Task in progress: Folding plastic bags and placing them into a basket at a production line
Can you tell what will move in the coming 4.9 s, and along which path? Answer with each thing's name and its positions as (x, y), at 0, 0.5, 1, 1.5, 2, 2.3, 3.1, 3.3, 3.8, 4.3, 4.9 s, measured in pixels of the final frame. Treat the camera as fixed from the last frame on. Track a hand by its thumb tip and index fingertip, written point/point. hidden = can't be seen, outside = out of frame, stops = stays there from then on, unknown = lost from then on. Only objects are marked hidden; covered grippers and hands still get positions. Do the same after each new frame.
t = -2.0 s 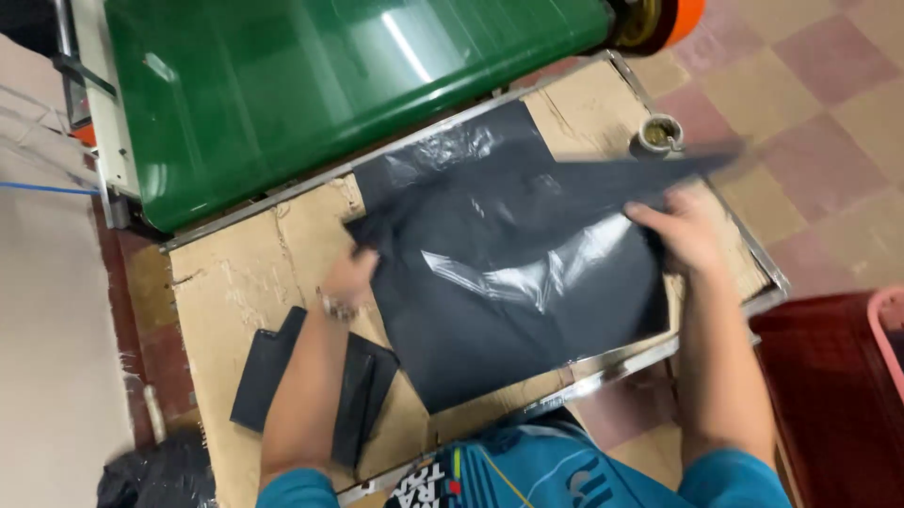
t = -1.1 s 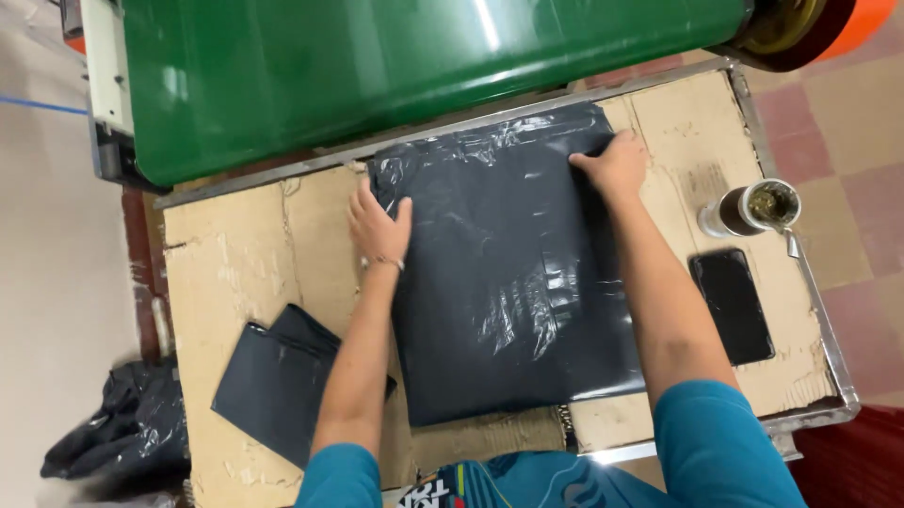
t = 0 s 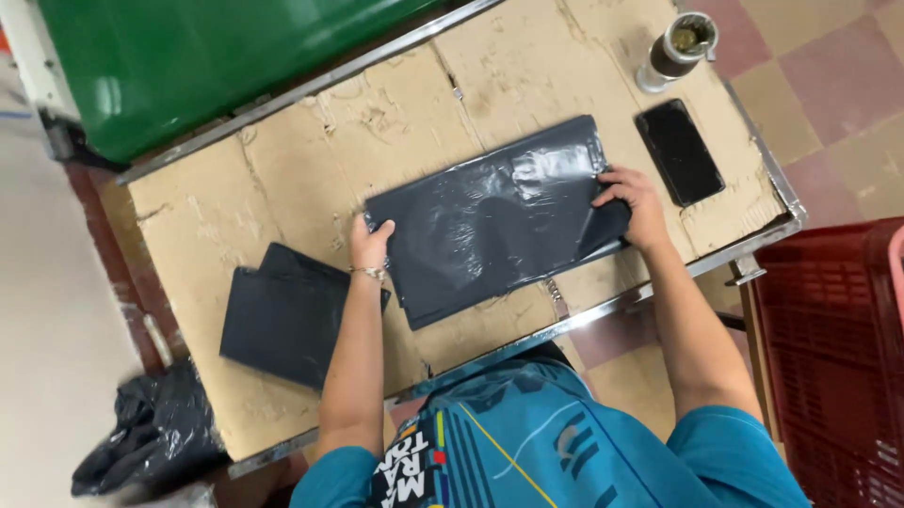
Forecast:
black plastic bag: (494, 222) (511, 216) (572, 216) (593, 214) (537, 254) (535, 273) (302, 308) (306, 313) (305, 310) (337, 333) outside
black plastic bag: (290, 317) (290, 317) (290, 317) (290, 317) (318, 322) (325, 310) (314, 379) hidden hidden hidden hidden
left hand: (395, 221)/(376, 208) (481, 305)/(476, 301) (506, 188)/(499, 194) (546, 188)/(535, 178) (269, 281)/(245, 270) (245, 308)/(242, 305) (224, 322)/(224, 303) (241, 304)/(226, 296) (278, 293)/(241, 273) (331, 311)/(320, 287) (877, 342)/(874, 323)
right hand: (599, 203)/(594, 199) (496, 297)/(484, 275) (606, 255)/(597, 252) (611, 253)/(625, 249) (581, 233)/(581, 221) (576, 251)/(576, 245) (344, 302)/(342, 283) (346, 324)/(348, 302) (328, 430)/(299, 398) (367, 336)/(382, 258) outside

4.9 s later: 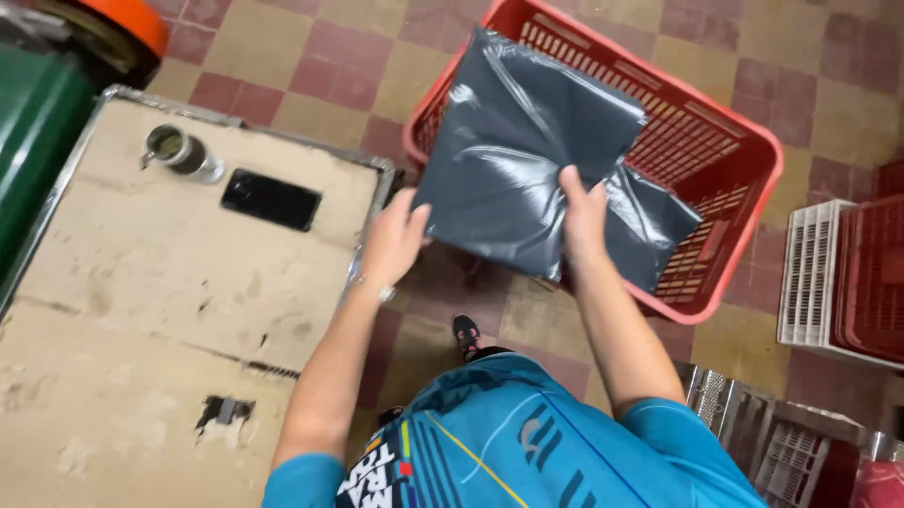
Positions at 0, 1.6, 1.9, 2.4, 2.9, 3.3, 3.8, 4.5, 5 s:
left hand: (423, 207)/(420, 195) (364, 397)/(361, 393) outside outside outside outside outside outside outside
right hand: (567, 163)/(576, 157) (378, 182)/(375, 190) (237, 367)/(240, 364) (222, 390)/(203, 362) (181, 358)/(190, 353) (73, 309)/(73, 314) outside (165, 404)/(159, 410) outside

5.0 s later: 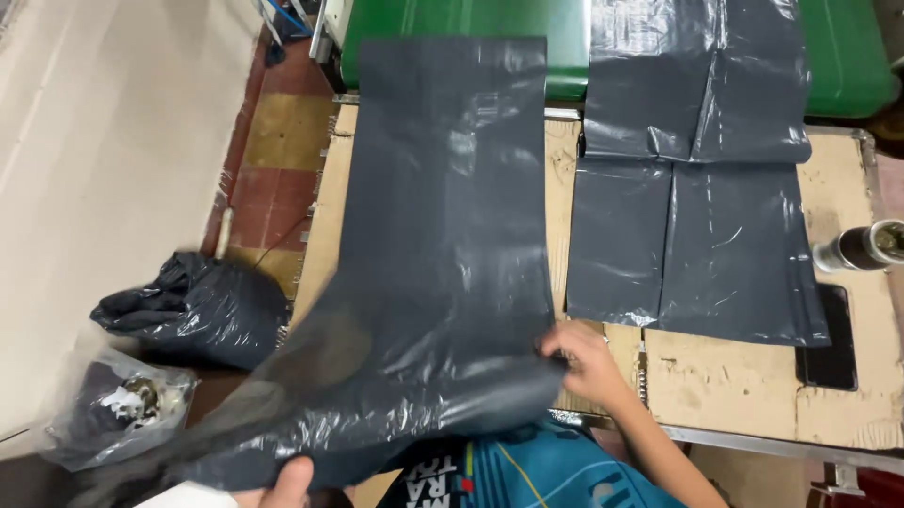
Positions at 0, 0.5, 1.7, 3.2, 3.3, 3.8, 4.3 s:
black plastic bag: (431, 275) (457, 227) (476, 180) (449, 273) (446, 273) (465, 284) (488, 313)
left hand: (312, 461)/(303, 409) (366, 276)/(341, 281) (500, 254)/(484, 219) (407, 242)/(383, 217) (453, 255)/(441, 223) (399, 355)/(390, 348) (405, 297)/(404, 300)
right hand: (557, 353)/(545, 354) (545, 225)/(549, 226) (518, 125)/(547, 103) (539, 268)/(520, 261) (475, 260)/(468, 233) (435, 362)/(429, 313) (516, 347)/(506, 340)

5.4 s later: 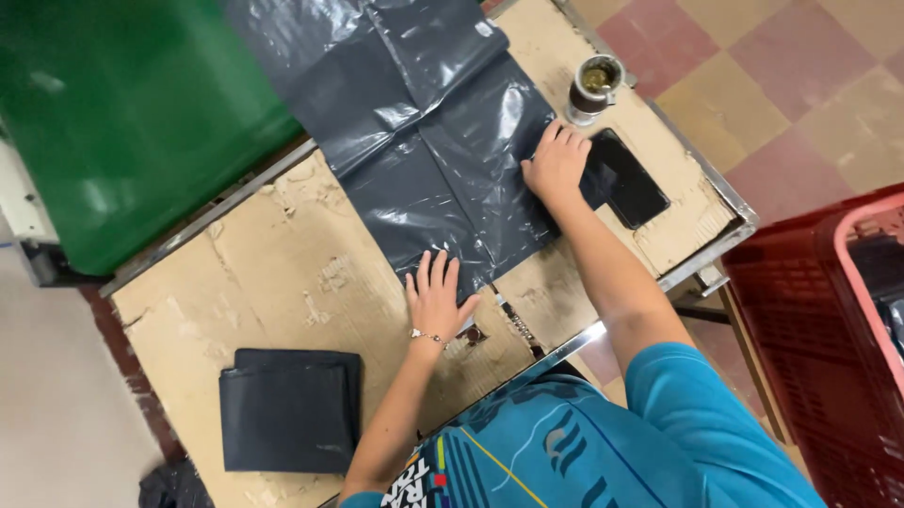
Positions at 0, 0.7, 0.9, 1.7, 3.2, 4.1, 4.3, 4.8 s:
black plastic bag: (424, 127) (400, 108) (421, 112) (450, 223) (481, 263) (491, 265) (513, 288) (556, 261)
left hand: (477, 299)/(455, 262) (434, 290)/(418, 274) (386, 331)/(372, 314) (282, 229)/(295, 220) (329, 257)/(351, 250) (473, 375)/(467, 366) (491, 310)/(494, 308) (495, 250)/(472, 237)
right hand: (522, 166)/(557, 123) (484, 132)/(472, 101) (529, 171)/(509, 148) (521, 146)/(527, 139) (553, 243)/(550, 236) (477, 379)/(453, 341) (506, 388)/(491, 362) (573, 312)/(568, 316)

